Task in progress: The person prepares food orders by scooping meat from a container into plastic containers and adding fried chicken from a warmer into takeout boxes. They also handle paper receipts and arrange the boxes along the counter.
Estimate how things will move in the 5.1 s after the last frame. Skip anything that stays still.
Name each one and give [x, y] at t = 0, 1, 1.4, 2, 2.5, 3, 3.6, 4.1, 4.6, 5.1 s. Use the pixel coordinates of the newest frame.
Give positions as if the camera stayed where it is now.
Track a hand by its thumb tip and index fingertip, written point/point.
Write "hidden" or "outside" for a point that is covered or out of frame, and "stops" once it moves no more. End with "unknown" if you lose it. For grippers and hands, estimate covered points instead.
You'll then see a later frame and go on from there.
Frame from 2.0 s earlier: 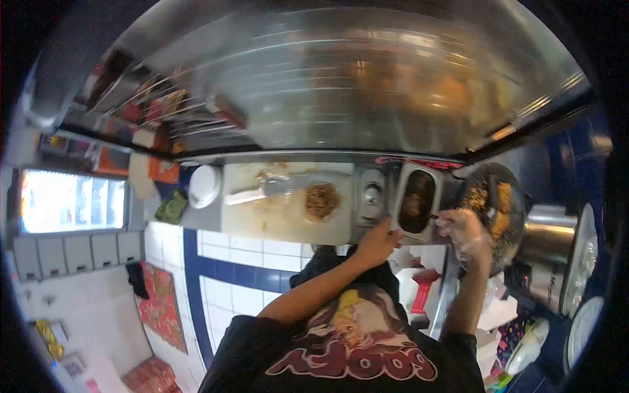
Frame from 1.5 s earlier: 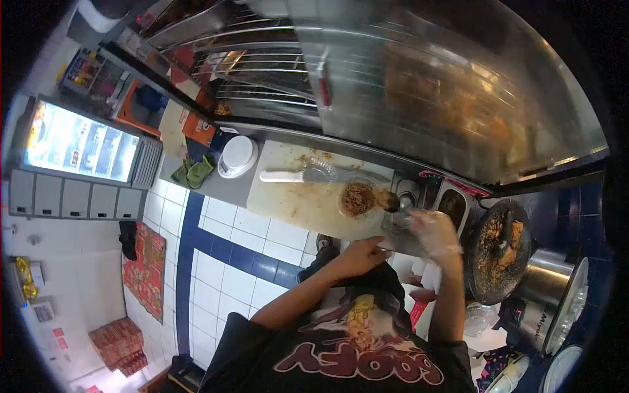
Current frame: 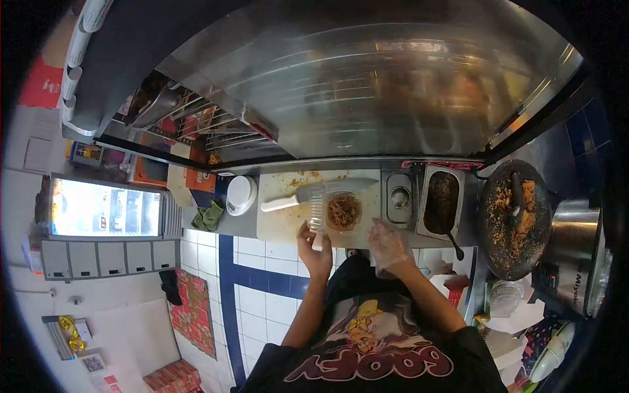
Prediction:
clear clamshell container with shredded meat: [337, 211] [401, 335] outside outside outside outside outside outside hidden hidden
left hand: [325, 233]/[315, 230] [402, 347]/[418, 329] outside outside outside outside outside [310, 317]/[313, 299] [283, 291]/[278, 274] [150, 203]/[151, 195]
right hand: [375, 237]/[371, 229] [416, 360]/[423, 348] outside outside outside outside outside [382, 354]/[391, 354] [341, 287]/[347, 280] [304, 223]/[311, 218]

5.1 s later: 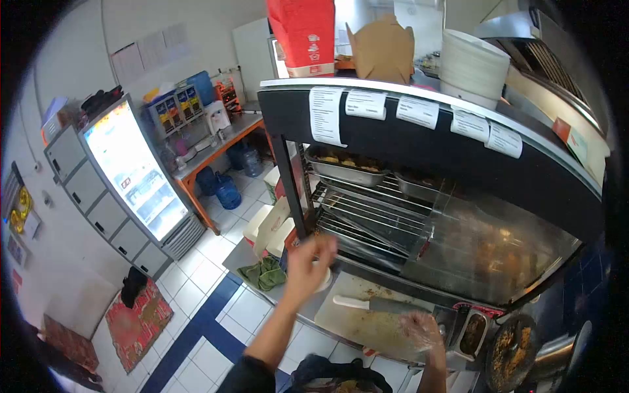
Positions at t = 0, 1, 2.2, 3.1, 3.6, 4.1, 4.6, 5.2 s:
white paper receipt: [366, 104] [368, 127] [365, 132] [370, 122] [376, 121] [368, 105] stops
left hand: [332, 244]/[334, 239] [365, 102]/[360, 87] [355, 111]/[358, 93] [359, 136]/[370, 77] [366, 142]/[373, 88] [398, 329]/[396, 323] [412, 374]/[416, 356] [473, 390]/[480, 373]
right hand: [402, 321]/[402, 319] [368, 157]/[369, 162] [376, 174]/[375, 174] [377, 266]/[376, 265] [375, 292]/[378, 285] [420, 387]/[417, 386] unknown

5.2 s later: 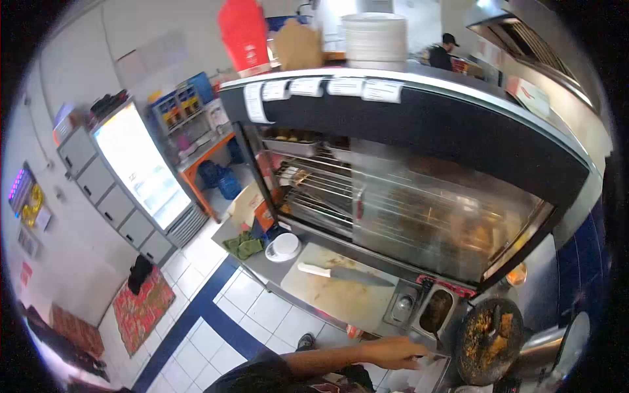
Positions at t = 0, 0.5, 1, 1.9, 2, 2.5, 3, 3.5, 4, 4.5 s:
stack of clear clamshell containers: [482, 356] [350, 309] [279, 281] [278, 280] [284, 281] [308, 296] [299, 285] [299, 278] [305, 290] [294, 282]
left hand: [416, 367]/[429, 350] [334, 334]/[340, 303] [251, 292]/[274, 279] [267, 298]/[288, 289] [265, 304]/[288, 288] [287, 313]/[297, 297] [290, 313]/[290, 285] [279, 308]/[290, 269] [270, 314]/[292, 271] [262, 308]/[280, 265]
right hand: [526, 377]/[532, 368] [319, 356]/[324, 349] [250, 307]/[256, 302] [258, 314]/[262, 315] [261, 316]/[267, 320] [310, 329]/[312, 334] [299, 326]/[305, 327] [288, 316]/[292, 318] [260, 324]/[274, 321] [258, 316]/[266, 313]

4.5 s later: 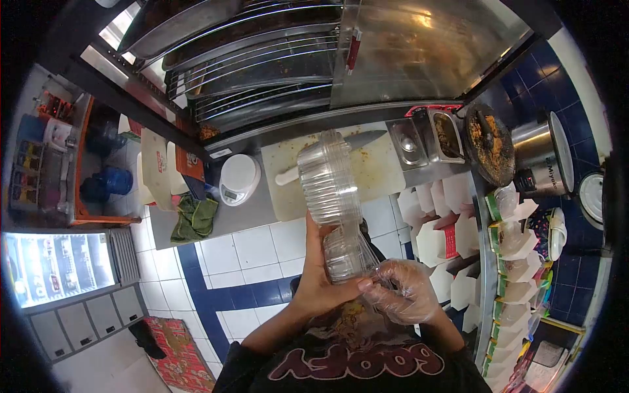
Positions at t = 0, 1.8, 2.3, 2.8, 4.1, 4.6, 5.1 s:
stack of clear clamshell containers: [335, 206] [528, 174] [569, 161] [571, 155] stops
empty clear clamshell container: hidden [542, 260] [544, 287] [568, 266] [362, 167] [374, 173] [359, 179]
clear hinged plastic container: hidden [546, 259] [533, 286] [557, 253] [290, 244] [344, 217] [292, 207]
left hand: [368, 279]/[313, 204] [523, 188]/[513, 163] [572, 147]/[568, 147] [575, 220]/[574, 202] [270, 256]/[263, 251] [319, 220]/[318, 214] [254, 235]/[270, 199]
right hand: [367, 291]/[371, 277] [560, 304]/[549, 295] [529, 314]/[524, 309] [556, 260]/[551, 254] [400, 182]/[390, 175] [384, 166]/[374, 155] [327, 192]/[331, 187]

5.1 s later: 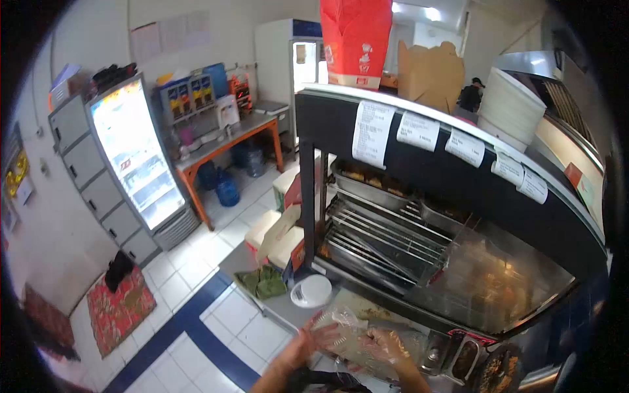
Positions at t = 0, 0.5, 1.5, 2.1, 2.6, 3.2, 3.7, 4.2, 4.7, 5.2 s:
empty clear clamshell container: [383, 344] [399, 344] stops
clear hinged plastic container: [337, 331] [277, 167] [344, 133] [350, 137] [357, 146] [340, 190] [341, 347] [442, 380] stops
white paper receipt: [418, 131] [418, 131] [413, 144] [411, 154] [415, 160] [461, 141] hidden hidden hidden hidden
left hand: [307, 325]/[329, 318] [296, 163]/[339, 143] [389, 95]/[419, 110] [381, 89]/[410, 102] [385, 92]/[411, 104] [371, 111]/[387, 102] [343, 336]/[345, 329] [443, 378]/[451, 379] [442, 371]/[451, 372] [440, 371]/[447, 373]
right hand: [361, 340]/[364, 339] [420, 179]/[452, 159] [398, 174]/[405, 169] [395, 185]/[394, 185] [405, 196]/[397, 202] [400, 295]/[423, 275] [470, 372]/[473, 377] [478, 377]/[477, 377] [477, 377]/[479, 373] [474, 373]/[471, 375]

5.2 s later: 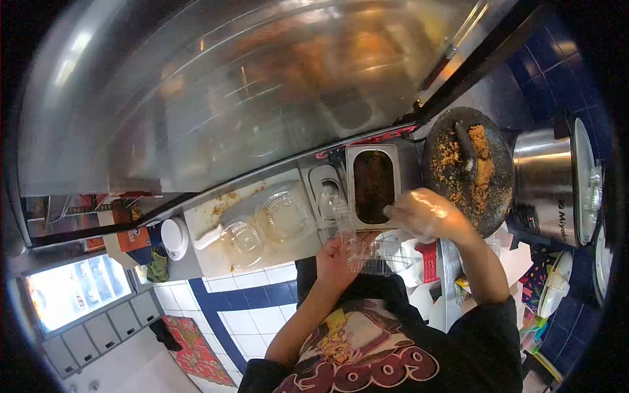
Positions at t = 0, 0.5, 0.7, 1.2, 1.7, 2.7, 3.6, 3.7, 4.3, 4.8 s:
black ladle: [386, 211] [388, 192] [383, 189] [391, 198] [396, 210] [405, 196] [311, 309] [307, 323] [293, 337] [347, 283]
clear hinged plastic container: [356, 239] [355, 238] [356, 239] [360, 239] [355, 235] [330, 248] [290, 266] [290, 268] [275, 298] [278, 263]
left hand: [339, 236]/[359, 225] [341, 235]/[361, 223] [341, 234]/[359, 224] [343, 234]/[359, 224] [337, 236]/[348, 227] [291, 225]/[304, 219] [251, 232]/[268, 226] [252, 236]/[268, 230] [251, 278]/[272, 276] [250, 249]/[268, 247]
right hand: [402, 213]/[402, 213] [406, 191]/[406, 190] [399, 193]/[398, 184] [407, 196]/[411, 197] [412, 207]/[414, 204] [436, 205]/[432, 209] [351, 320]/[351, 310] [348, 330]/[341, 321] [339, 347]/[322, 338] [384, 302]/[384, 294]

